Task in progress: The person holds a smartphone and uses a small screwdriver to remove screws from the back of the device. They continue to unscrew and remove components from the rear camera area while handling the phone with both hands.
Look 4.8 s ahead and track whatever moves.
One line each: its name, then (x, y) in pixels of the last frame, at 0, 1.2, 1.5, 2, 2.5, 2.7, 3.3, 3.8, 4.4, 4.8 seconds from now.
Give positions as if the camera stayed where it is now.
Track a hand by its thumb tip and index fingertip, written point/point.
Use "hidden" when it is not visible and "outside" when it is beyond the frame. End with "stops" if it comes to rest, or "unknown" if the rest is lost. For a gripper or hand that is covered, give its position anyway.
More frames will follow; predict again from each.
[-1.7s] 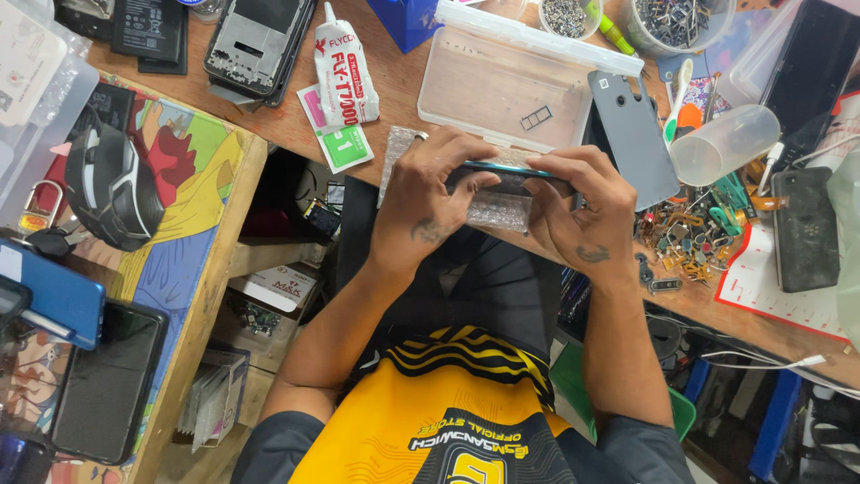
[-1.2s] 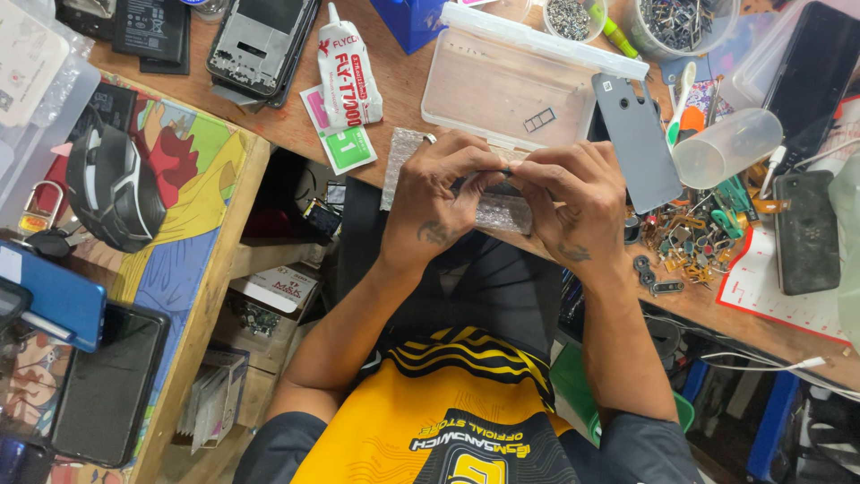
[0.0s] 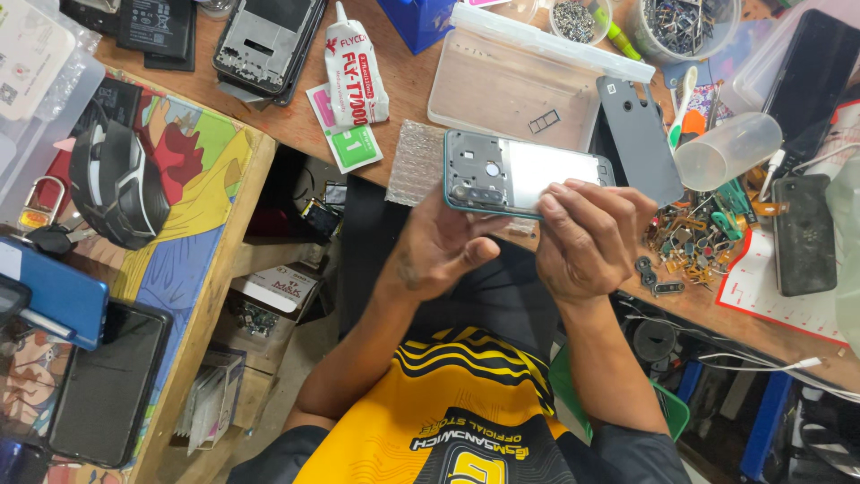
smartphone with exposed back: (527, 179) (488, 219) (487, 219) (486, 218) (479, 199) (445, 179) (407, 150) (387, 143) (390, 139) (486, 177)
bubble wrap sheet: (430, 168) (430, 168) (430, 168) (430, 168) (430, 168) (430, 168) (430, 168) (498, 182) (655, 98) (731, 10)
left hand: (490, 245)/(491, 168) (480, 175)/(490, 180) (492, 182)/(492, 181) (489, 190)/(490, 178) (473, 191)/(483, 181) (442, 168)/(448, 170) (407, 145)/(404, 114) (383, 137)/(371, 109) (390, 134)/(368, 102) (488, 170)/(484, 141)
right hand: (538, 199)/(545, 203) (503, 239)/(512, 204) (500, 240)/(511, 206) (499, 243)/(512, 205) (499, 222)/(507, 187) (564, 173)/(578, 150) (577, 167)/(585, 153) (506, 230)/(515, 209) (687, 172)/(715, 159) (754, 96)/(771, 77)

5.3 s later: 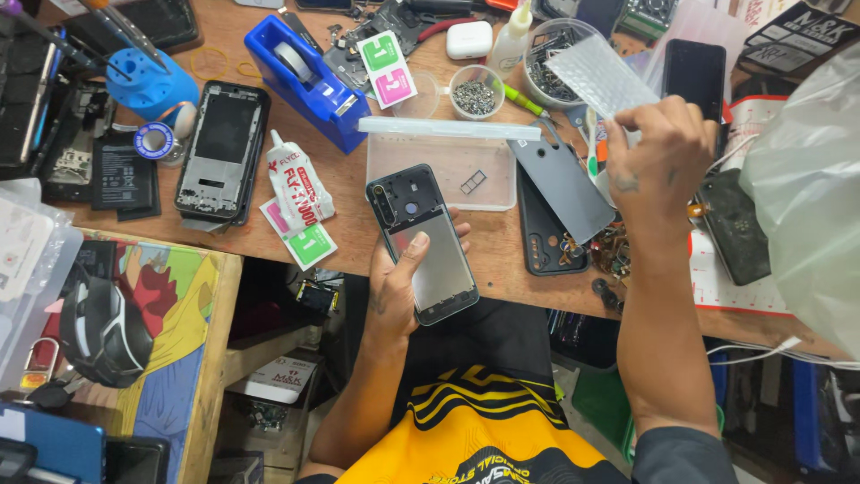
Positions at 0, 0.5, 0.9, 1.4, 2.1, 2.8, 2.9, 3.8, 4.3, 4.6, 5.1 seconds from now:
small red-capped screwdriver: hidden hidden hidden (597, 244) (661, 211) (691, 205) (689, 202) (515, 163) (522, 186) (492, 206) (492, 208)
right hand: (613, 131)/(622, 130) (649, 198)/(656, 180) (605, 258)/(603, 240) (597, 255)/(606, 236) (704, 215)/(696, 210) (690, 194)/(701, 201) (700, 192)/(722, 192) (500, 160)/(519, 150) (514, 186)/(545, 177) (491, 209)/(517, 192) (488, 210)/(513, 196)

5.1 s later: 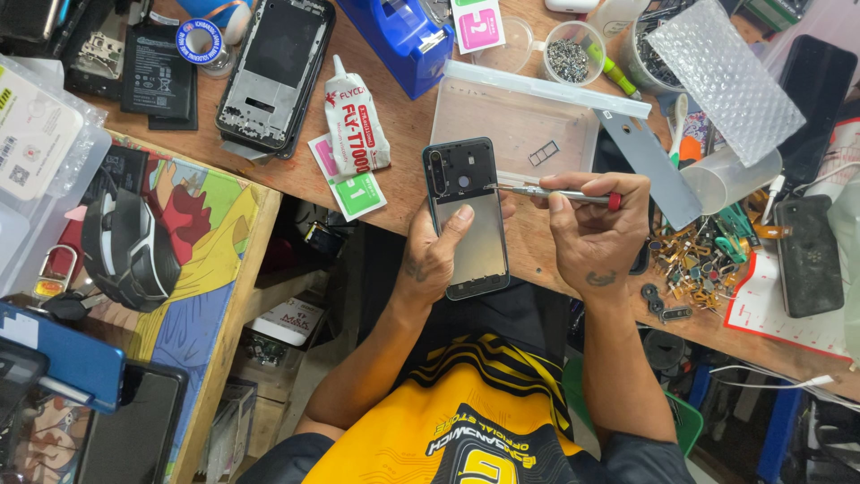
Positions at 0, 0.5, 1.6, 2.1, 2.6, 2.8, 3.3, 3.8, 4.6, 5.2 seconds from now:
small red-capped screwdriver: (562, 194) (547, 203) (545, 204) (545, 207) (547, 200) (543, 190) (584, 153) (566, 152) (525, 210) (521, 214)
right hand: (556, 194)/(590, 185) (529, 198)/(557, 170) (525, 194)/(531, 165) (519, 192)/(534, 161) (516, 202)/(544, 163) (525, 192)/(566, 168) (574, 150)/(607, 145) (552, 149)/(583, 138) (517, 214)/(556, 211) (513, 217)/(550, 218)

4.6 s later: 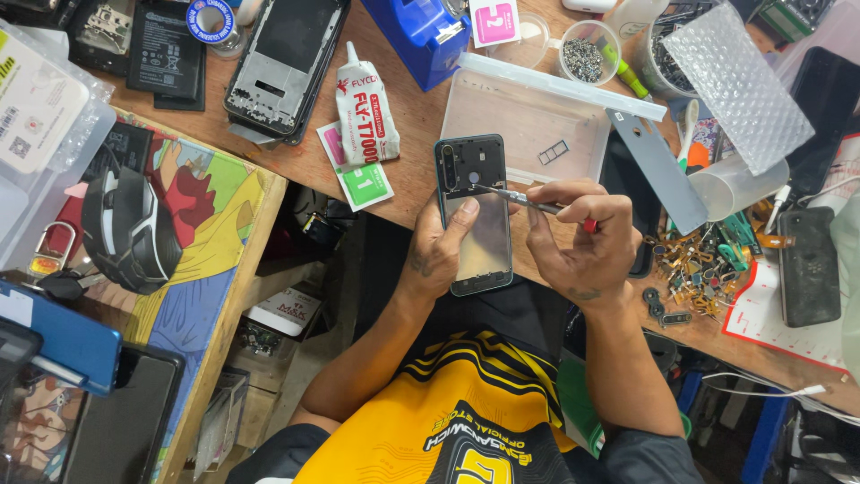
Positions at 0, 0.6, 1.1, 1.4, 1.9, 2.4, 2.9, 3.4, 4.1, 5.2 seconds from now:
small red-capped screwdriver: (537, 206) (534, 210) (534, 210) (540, 221) (543, 221) (541, 217) (547, 222) (540, 213) (599, 174) (631, 157)
left hand: (471, 202)/(491, 184) (471, 203)/(485, 187) (471, 201)/(485, 185) (477, 196)/(491, 206) (467, 196)/(483, 212) (482, 208)/(492, 203) (491, 214)/(496, 207) (492, 213)/(497, 204) (477, 204)/(483, 201) (470, 202)/(483, 204)
right hand: (528, 210)/(570, 208) (525, 213)/(564, 215) (525, 216)/(565, 216) (533, 227)/(573, 228) (535, 226)/(575, 224) (531, 221)/(565, 210) (517, 214)/(536, 187) (536, 214)/(549, 183) (587, 176)/(626, 178) (625, 155)/(642, 156)

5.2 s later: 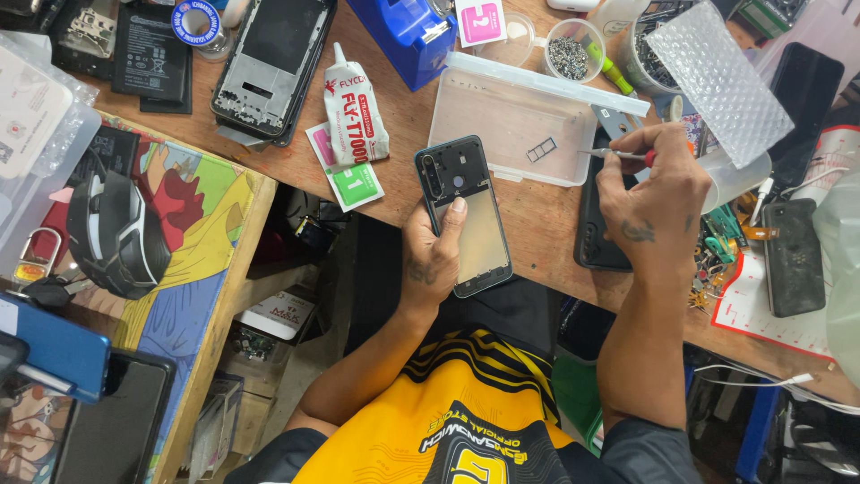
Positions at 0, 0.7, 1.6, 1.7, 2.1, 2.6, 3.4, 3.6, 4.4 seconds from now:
small red-capped screwdriver: (618, 155) (524, 204) (498, 213) (498, 213) (501, 211) (492, 217) stops
right hand: (612, 152)/(628, 153) (521, 207)/(547, 202) (495, 219)/(514, 212) (494, 218)/(513, 212) (500, 215)/(521, 212) (486, 226)/(497, 214) (481, 219)/(481, 178) (469, 215)/(480, 182) (469, 212)/(484, 188)

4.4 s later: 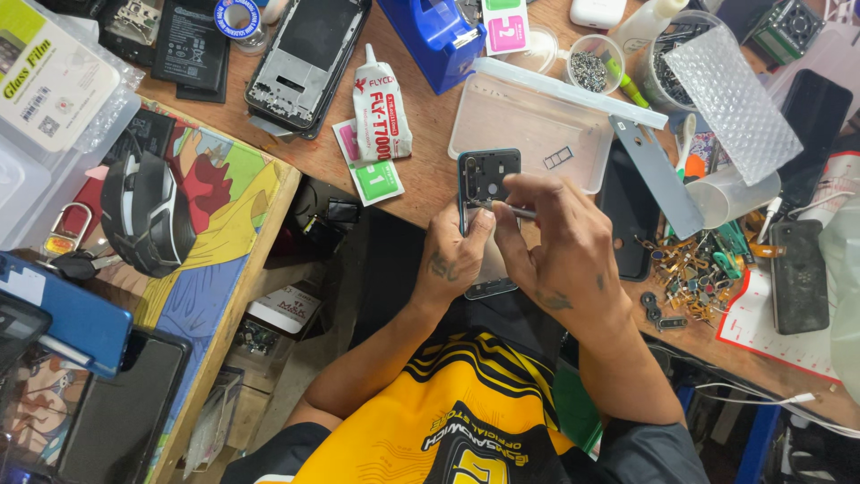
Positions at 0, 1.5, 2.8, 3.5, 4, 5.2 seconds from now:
smartphone with exposed back: (490, 222) (480, 216) (491, 222) (497, 230) (504, 238) (505, 246)
small red-capped screwdriver: (515, 211) (572, 139) (586, 228) (603, 226) (570, 214) (558, 223)
left hand: (490, 209)/(495, 213) (476, 196)/(485, 206) (507, 216)/(507, 210) (516, 232)/(517, 203) (517, 234)/(525, 221) (518, 243)/(530, 233)
right hand: (496, 207)/(513, 184) (561, 141)/(585, 143) (587, 231)/(622, 231) (590, 217)/(631, 210) (560, 212)/(597, 196) (551, 210)/(563, 181)

